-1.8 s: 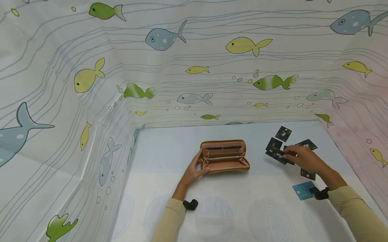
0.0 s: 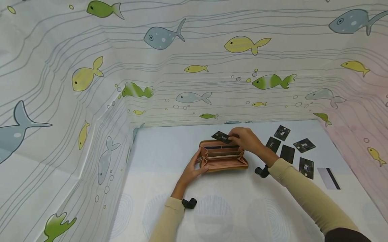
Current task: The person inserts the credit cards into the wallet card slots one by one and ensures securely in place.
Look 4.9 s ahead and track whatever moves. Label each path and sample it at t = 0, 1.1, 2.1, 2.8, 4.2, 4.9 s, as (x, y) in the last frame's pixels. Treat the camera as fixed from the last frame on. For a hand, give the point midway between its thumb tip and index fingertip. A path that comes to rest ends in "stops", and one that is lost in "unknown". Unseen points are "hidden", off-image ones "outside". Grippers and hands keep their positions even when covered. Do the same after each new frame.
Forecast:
black VIP card: (222, 137) (215, 141) (213, 142) (213, 142) (212, 145) (212, 146)
right hand: (226, 139) (217, 140) (213, 139) (213, 140) (211, 143) (211, 145)

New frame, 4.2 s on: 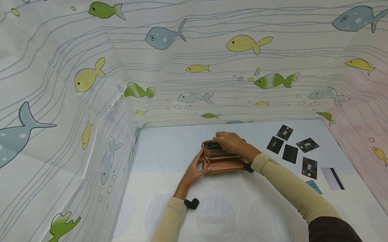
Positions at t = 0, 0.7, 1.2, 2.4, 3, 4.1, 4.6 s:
right hand: (213, 143) (213, 145) (212, 146) (212, 146) (214, 144) (224, 144) (266, 142)

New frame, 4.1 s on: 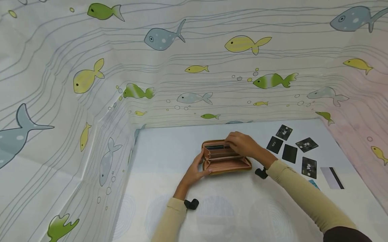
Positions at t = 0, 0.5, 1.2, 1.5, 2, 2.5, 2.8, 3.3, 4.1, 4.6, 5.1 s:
blue credit card: (313, 184) (313, 184) (313, 184) (306, 189) (306, 189) (309, 189) (310, 186) (300, 169) (281, 155) (266, 147) (247, 139)
right hand: (224, 144) (265, 142) (300, 178) (303, 190) (305, 191) (307, 190) (313, 187) (305, 172) (286, 156) (270, 147) (251, 139)

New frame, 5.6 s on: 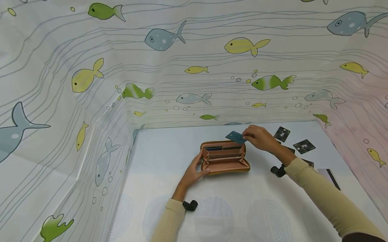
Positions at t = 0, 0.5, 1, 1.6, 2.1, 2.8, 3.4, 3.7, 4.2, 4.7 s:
blue credit card: (236, 137) (232, 140) (231, 142) (232, 143) (233, 144) (232, 144) stops
right hand: (240, 138) (235, 139) (232, 140) (234, 141) (233, 142) (233, 145) stops

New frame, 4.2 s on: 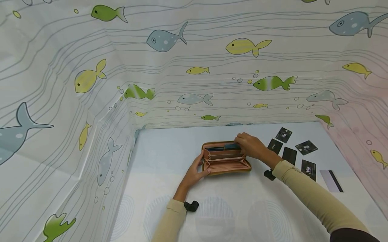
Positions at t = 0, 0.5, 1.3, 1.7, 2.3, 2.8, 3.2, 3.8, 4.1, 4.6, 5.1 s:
right hand: (234, 145) (233, 146) (234, 147) (234, 146) (234, 147) (234, 147) (238, 149) (266, 147) (287, 151) (314, 162) (331, 186)

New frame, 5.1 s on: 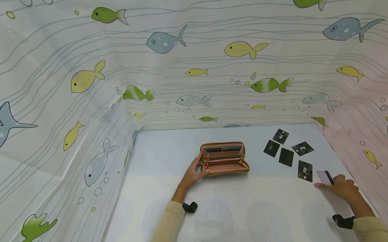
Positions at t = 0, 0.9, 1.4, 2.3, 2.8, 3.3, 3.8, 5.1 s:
silver card with black stripe: (326, 178) (326, 179) (332, 178) (302, 150) (283, 141) (258, 136) (236, 137) (216, 140)
right hand: (327, 186) (332, 190) (341, 185) (310, 150) (289, 142) (263, 136) (240, 136) (216, 138)

